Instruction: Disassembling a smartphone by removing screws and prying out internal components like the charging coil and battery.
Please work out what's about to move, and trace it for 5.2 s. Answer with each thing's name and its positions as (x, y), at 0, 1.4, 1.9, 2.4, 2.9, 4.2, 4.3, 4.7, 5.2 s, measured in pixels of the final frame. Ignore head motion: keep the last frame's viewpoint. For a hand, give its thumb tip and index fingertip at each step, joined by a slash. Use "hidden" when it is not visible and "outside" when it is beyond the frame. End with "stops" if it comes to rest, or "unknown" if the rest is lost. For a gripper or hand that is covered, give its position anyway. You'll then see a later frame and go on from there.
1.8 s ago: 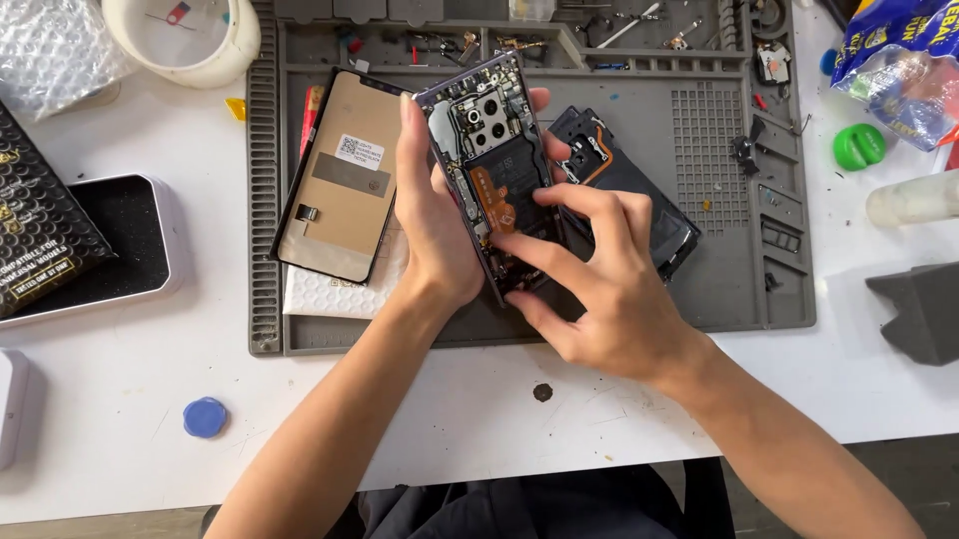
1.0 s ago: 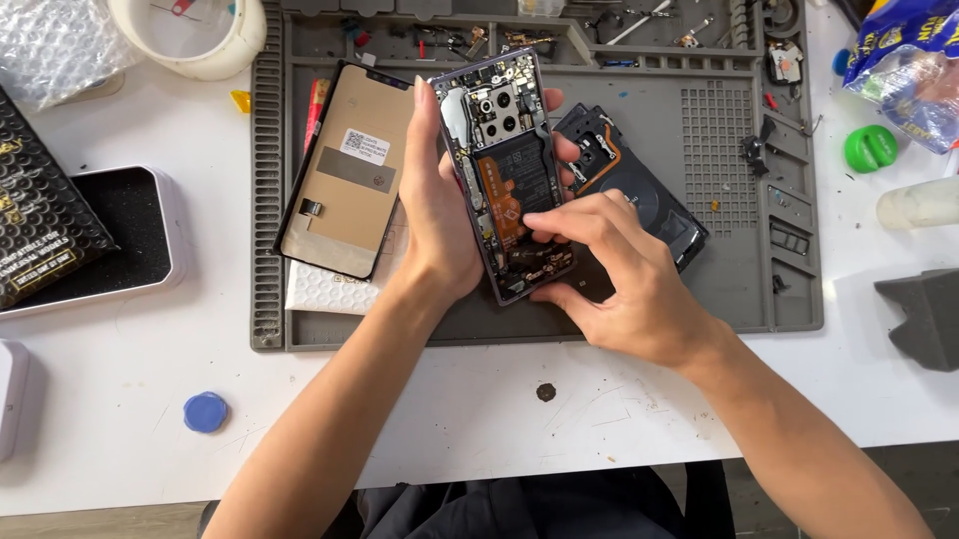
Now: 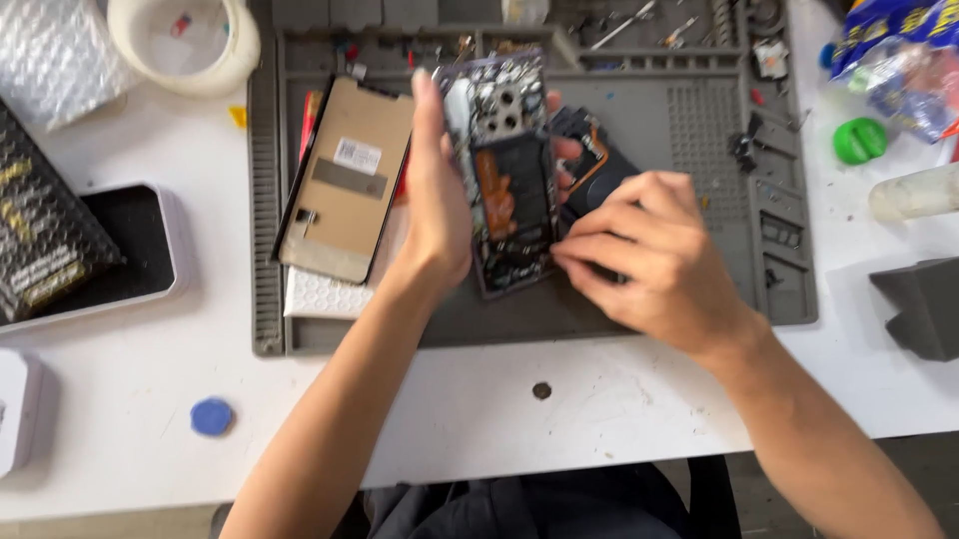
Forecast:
left hand: (425, 74)/(564, 104) (410, 89)/(540, 114) (413, 90)/(543, 115) (414, 89)/(544, 117) (416, 89)/(544, 114) (416, 87)/(547, 115) (416, 88)/(547, 115) (424, 83)/(558, 107) (436, 82)/(567, 113)
right hand: (558, 249)/(564, 247) (550, 256)/(551, 255) (554, 257)/(553, 256) (558, 260)/(554, 254) (534, 280)/(548, 244) (565, 245)/(567, 242) (564, 245)/(572, 250) (566, 249)/(571, 254) (570, 252)/(575, 253)

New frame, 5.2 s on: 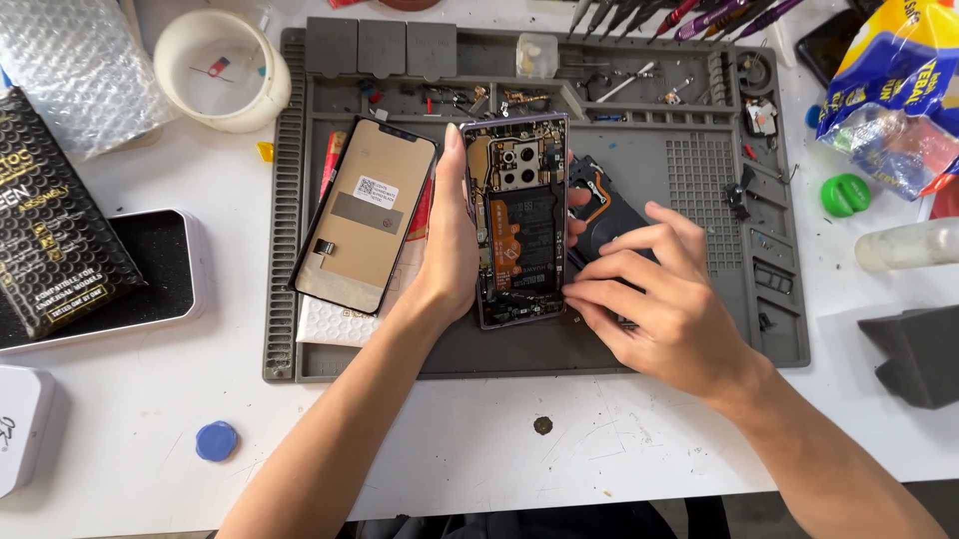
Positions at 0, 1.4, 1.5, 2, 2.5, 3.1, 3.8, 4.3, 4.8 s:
left hand: (451, 133)/(569, 163) (454, 150)/(570, 187) (455, 149)/(570, 189) (461, 164)/(570, 198) (450, 173)/(570, 213) (446, 173)/(562, 205) (448, 170)/(565, 205) (451, 169)/(562, 200) (452, 165)/(562, 195)
right hand: (570, 291)/(575, 293) (597, 311)/(588, 307) (594, 312)/(586, 308) (559, 276)/(554, 263) (517, 321)/(508, 293) (525, 317)/(525, 301) (540, 303)/(527, 304) (535, 317)/(530, 318) (548, 300)/(526, 311)

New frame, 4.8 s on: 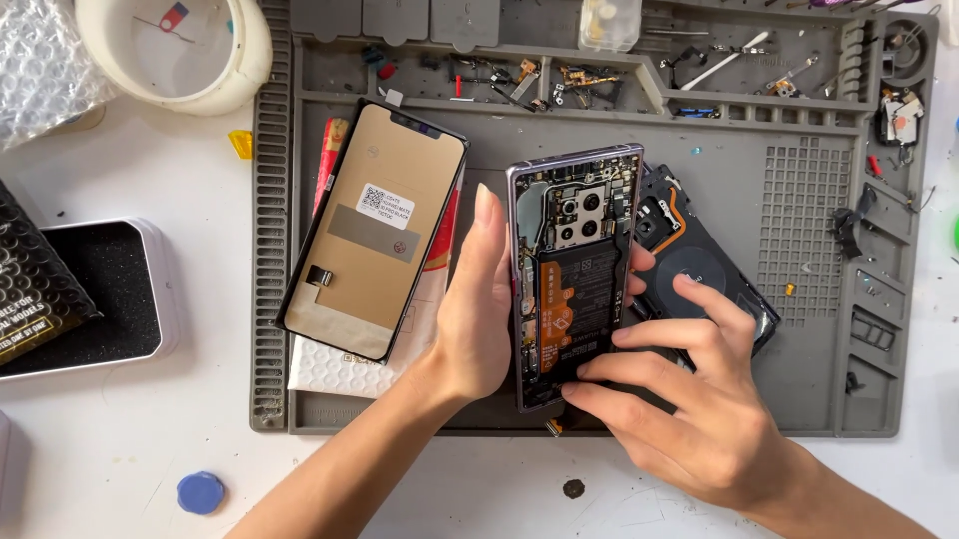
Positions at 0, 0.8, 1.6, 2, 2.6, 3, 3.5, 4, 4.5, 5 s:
opened smartphone with exposed battery: (571, 279) (572, 279) (572, 278) (575, 277) (597, 269) (575, 289) (565, 296) (568, 292) (570, 285) (567, 278)
red precision screwdriver: outside outside outside outside outside outside outside outside outside (658, 313)
left hand: (486, 196)/(633, 242) (485, 195)/(634, 248) (483, 198)/(603, 230) (481, 194)/(600, 216) (490, 189)/(633, 211) (492, 188)/(640, 230) (494, 192)/(635, 213) (498, 195)/(635, 218) (510, 198)/(640, 215) (502, 197)/(634, 203)
right hand: (599, 376)/(570, 386) (544, 391)/(544, 374) (553, 398)/(571, 387) (553, 396)/(573, 387) (570, 418)/(573, 351) (914, 123)/(914, 85) outside outside (934, 53)/(910, 53) (639, 336)/(752, 300)

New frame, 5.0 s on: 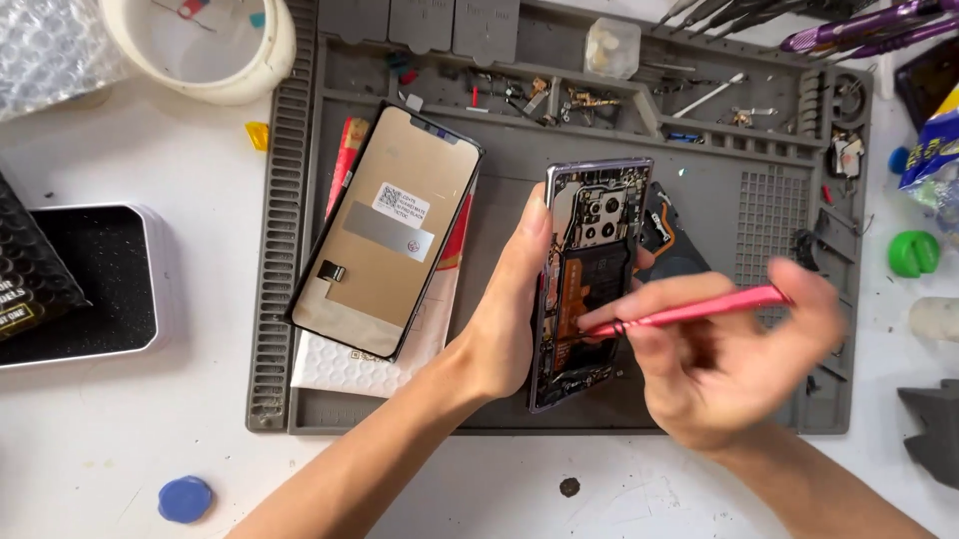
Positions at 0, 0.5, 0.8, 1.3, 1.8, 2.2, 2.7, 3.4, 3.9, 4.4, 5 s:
red precision screwdriver: (689, 311) (685, 387) (679, 387) (679, 308) (696, 338) (692, 344) (680, 303) (737, 362) (757, 448) (756, 458) (714, 356)
left hand: (537, 202)/(646, 216) (519, 197)/(625, 207) (517, 192)/(626, 203) (505, 189)/(635, 232) (514, 198)/(612, 218) (509, 202)/(611, 216) (510, 200)/(621, 236) (543, 228)/(598, 219) (553, 241)/(601, 213) (556, 242)/(605, 227) (542, 226)/(629, 222)
right hand: (653, 338)/(768, 302) (726, 436)/(624, 373) (682, 419)/(632, 375) (640, 320)/(746, 303) (646, 337)/(772, 360) (639, 330)/(755, 334) (648, 317)/(744, 284) (685, 374)/(702, 360) (678, 421)/(653, 411) (673, 424)/(659, 419) (675, 361)/(786, 363)

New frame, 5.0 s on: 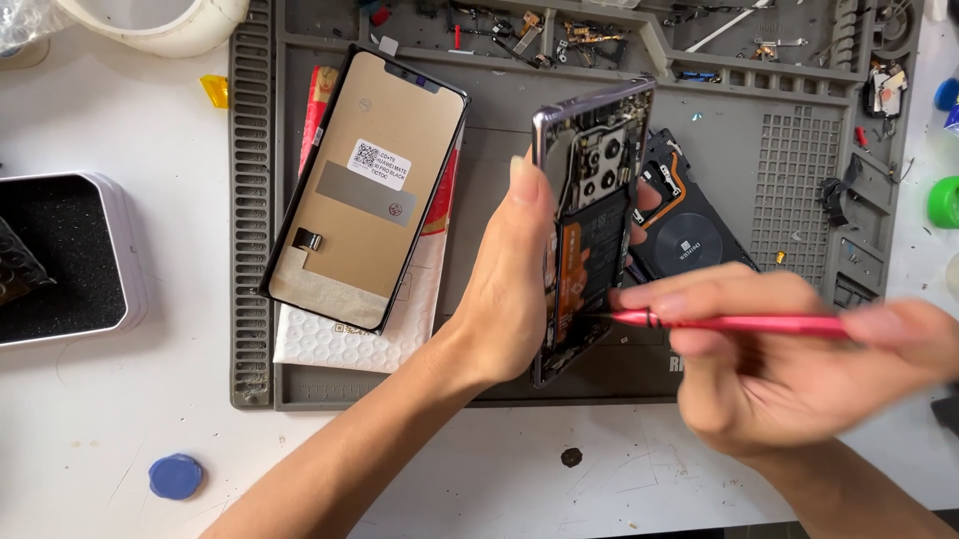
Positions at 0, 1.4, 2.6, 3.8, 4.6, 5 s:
opened smartphone with exposed battery: (589, 232) (561, 242) (573, 235) stops
red precision screwdriver: (727, 322) (725, 377) (669, 260) (665, 264) (680, 259) (688, 265)
left hand: (527, 178)/(632, 174) (494, 227)/(569, 166) (496, 211)/(619, 193) (498, 190)/(617, 187) (505, 189)/(612, 182) (512, 191)/(602, 180)
right hand: (683, 328)/(811, 329) (661, 385)/(684, 349) (660, 273)/(701, 210) (657, 274)/(711, 214) (662, 275)/(725, 208) (661, 280)/(742, 221)

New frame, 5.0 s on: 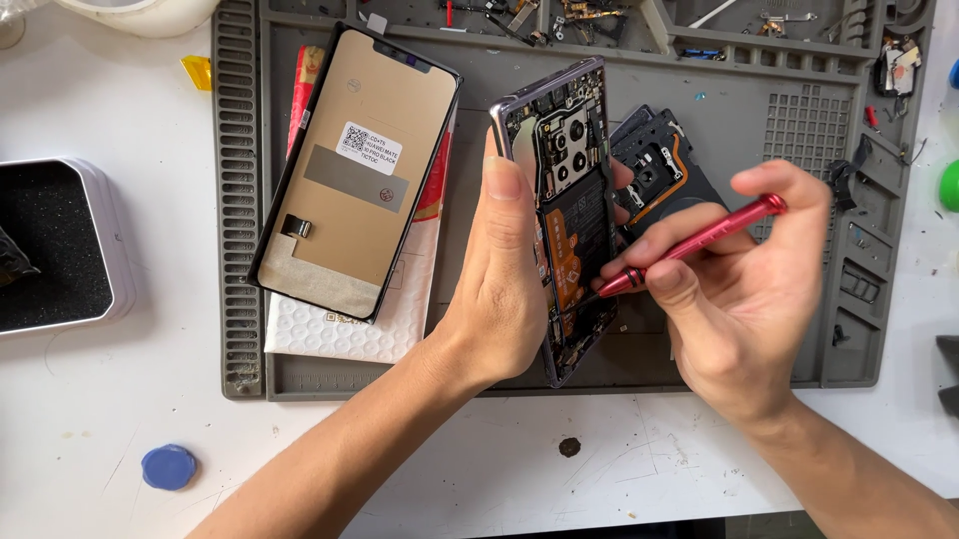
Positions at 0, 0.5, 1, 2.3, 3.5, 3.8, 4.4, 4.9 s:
opened smartphone with exposed battery: (563, 220) (573, 217) (573, 221) (589, 237) (584, 330) (565, 272) (573, 230) (567, 214)
red precision screwdriver: (685, 249) (663, 243) (661, 244) (759, 218) (289, 216) (340, 122) (612, 335) (602, 344)
left hand: (500, 171)/(597, 161) (502, 161)/(623, 173) (510, 168)/(613, 160) (526, 122)/(657, 177) (574, 177)/(625, 223) (535, 173)/(538, 202) (468, 93)/(634, 125) (494, 104)/(641, 150)
right hand: (657, 264)/(742, 202) (656, 252)/(693, 183) (658, 252)/(691, 180) (757, 213)/(826, 107) (316, 204)/(319, 206) (478, 143)/(323, 178) (629, 289)/(551, 286) (584, 292)/(533, 304)

